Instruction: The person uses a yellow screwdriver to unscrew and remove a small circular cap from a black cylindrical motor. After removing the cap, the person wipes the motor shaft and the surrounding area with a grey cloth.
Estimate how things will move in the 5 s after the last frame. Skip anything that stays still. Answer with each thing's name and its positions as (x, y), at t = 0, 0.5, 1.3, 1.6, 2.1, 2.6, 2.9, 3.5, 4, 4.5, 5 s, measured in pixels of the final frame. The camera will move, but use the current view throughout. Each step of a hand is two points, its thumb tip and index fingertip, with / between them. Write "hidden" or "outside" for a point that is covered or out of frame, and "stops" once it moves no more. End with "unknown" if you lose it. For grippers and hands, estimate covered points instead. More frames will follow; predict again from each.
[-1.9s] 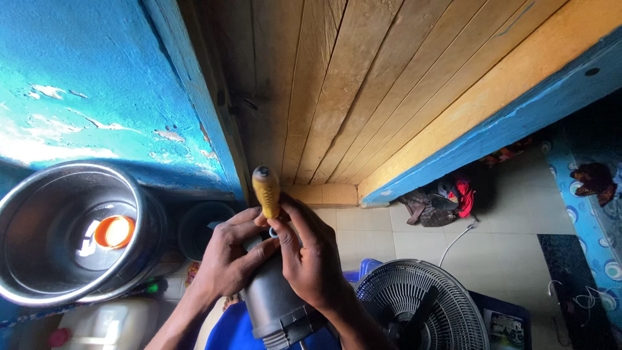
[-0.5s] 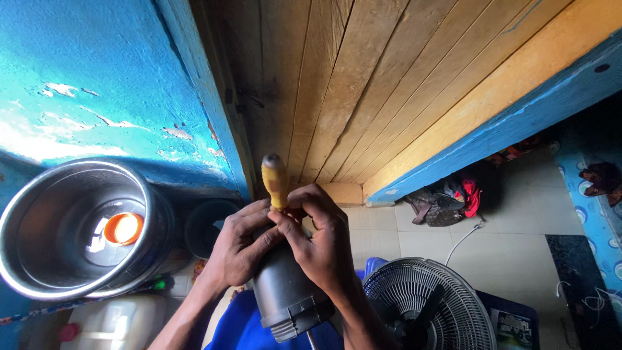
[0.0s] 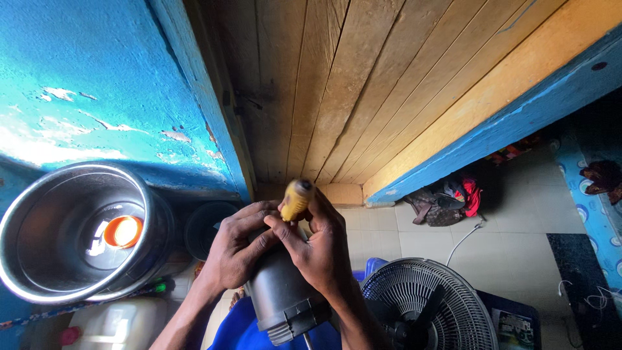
yellow screwdriver: (295, 201) (286, 202) (250, 186) (235, 195) (256, 185) (263, 180) (269, 181) (284, 191) (287, 193) (270, 182) (267, 180)
right hand: (271, 220)/(283, 204) (263, 228)/(267, 214) (280, 220)/(274, 206) (272, 223)/(273, 212) (272, 222)/(277, 206) (271, 221)/(281, 207) (272, 222)/(281, 201) (272, 222)/(270, 212) (272, 219)/(270, 210) (275, 225)/(275, 214) (277, 221)/(279, 212)

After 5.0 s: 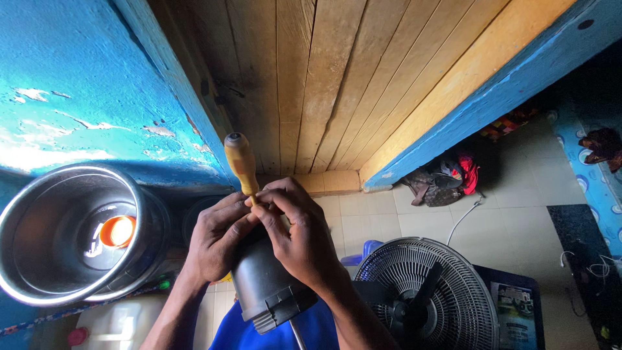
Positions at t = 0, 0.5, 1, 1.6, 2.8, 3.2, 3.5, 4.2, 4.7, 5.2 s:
yellow screwdriver: (243, 166) (243, 170) (244, 172) (256, 171) (264, 178) (263, 187) (256, 193) (279, 180) (301, 183) (300, 191)
right hand: (256, 207)/(258, 198) (250, 211)/(262, 202) (261, 201)/(259, 195) (257, 205)/(256, 193) (251, 208)/(244, 199) (251, 212)/(244, 201) (248, 217)/(254, 195) (255, 205)/(256, 192) (271, 206)/(268, 194) (269, 208)/(267, 194)

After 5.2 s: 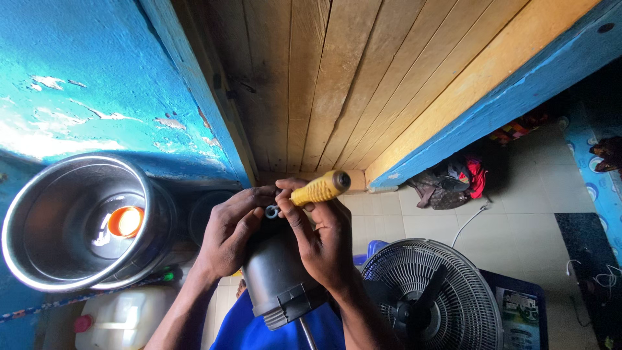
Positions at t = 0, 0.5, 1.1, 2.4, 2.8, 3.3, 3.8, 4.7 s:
yellow screwdriver: (316, 190) (329, 190) (302, 221) (309, 208) (303, 237) (317, 225) (302, 243) (329, 208)
left hand: (258, 212)/(275, 194) (260, 211)/(273, 198) (261, 213)/(276, 201) (271, 222)/(274, 197) (274, 226)/(276, 194) stops
right hand: (284, 205)/(282, 191) (292, 207)/(285, 193) (274, 217)/(281, 207) (277, 212)/(287, 199) (277, 229)/(279, 207) (288, 221)/(286, 207) (278, 232)/(280, 208) (289, 216)/(287, 206)

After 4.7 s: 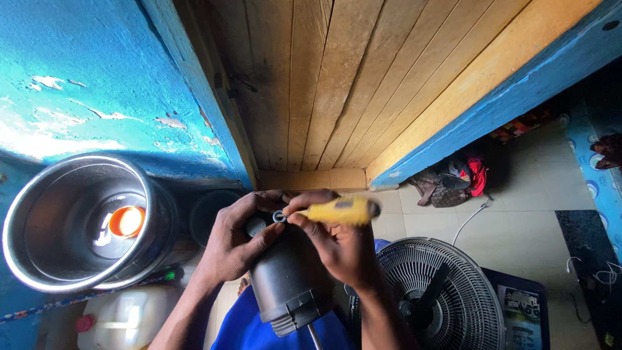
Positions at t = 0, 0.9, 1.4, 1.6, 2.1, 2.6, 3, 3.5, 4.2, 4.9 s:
yellow screwdriver: (333, 211) (346, 222) (343, 214) (339, 222) (339, 209) (330, 223) (285, 215) (307, 235) (341, 220) (319, 197)
right hand: (293, 219)/(290, 208) (298, 214)/(303, 205) (300, 219)/(299, 206) (295, 221)/(294, 209) (297, 219)/(294, 204) (292, 218)/(292, 206) (279, 223)/(281, 208) (279, 223)/(288, 207) (298, 216)/(305, 208) (289, 212)/(291, 206)

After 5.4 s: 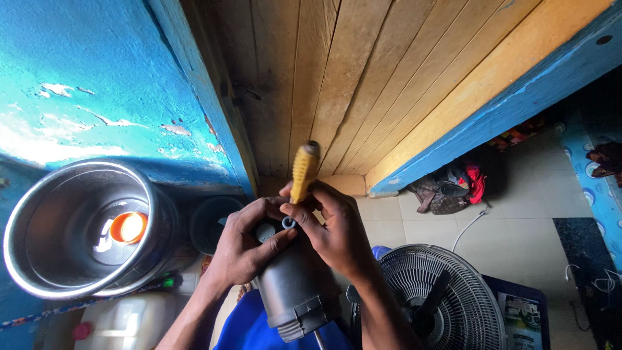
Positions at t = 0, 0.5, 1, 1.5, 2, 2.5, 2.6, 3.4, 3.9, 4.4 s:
yellow screwdriver: (303, 173) (308, 203) (300, 190) (254, 184) (269, 182) (274, 175) (287, 172) (294, 167) (301, 168) (301, 169)
left hand: (291, 235)/(288, 210) (288, 233)/(285, 208) (286, 234)/(285, 208) (283, 230)/(280, 207) (284, 228)/(279, 209) (289, 226)/(281, 211) (292, 224)/(281, 211) stops
right hand: (284, 209)/(286, 195) (289, 223)/(283, 204) (281, 221)/(284, 160) (262, 205)/(257, 149) (260, 204)/(259, 159) (284, 191)/(280, 146) (290, 191)/(287, 146) (287, 188)/(296, 143) (290, 187)/(290, 154) (291, 188)/(303, 151)

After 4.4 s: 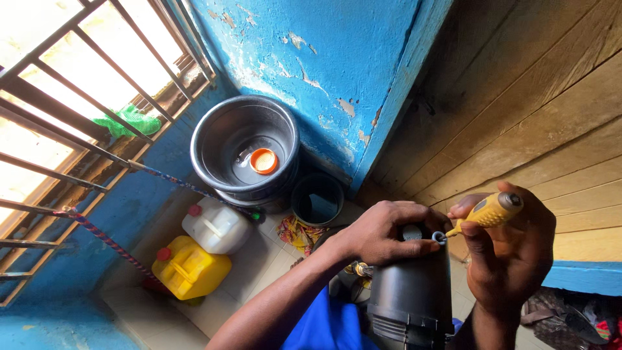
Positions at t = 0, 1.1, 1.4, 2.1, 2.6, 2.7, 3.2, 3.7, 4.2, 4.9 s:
yellow screwdriver: (488, 212) (484, 218) (485, 211) (498, 222) (602, 277) (612, 288) outside (591, 301) (517, 238) (495, 222)
left hand: (433, 251)/(440, 232) (430, 254)/(432, 238) (433, 252)/(435, 238) (429, 253)/(433, 238) (421, 251)/(432, 238) (420, 252)/(437, 236) (426, 261)/(452, 239) (448, 274)/(458, 261) (398, 236)/(399, 221) (397, 240)/(389, 230)
right hand: (464, 221)/(501, 197) (462, 227)/(517, 200) (473, 229)/(527, 198) (483, 237)/(550, 201) (585, 286)/outside (598, 294)/outside outside (548, 286)/outside (491, 239)/(587, 223) (445, 232)/(514, 178)

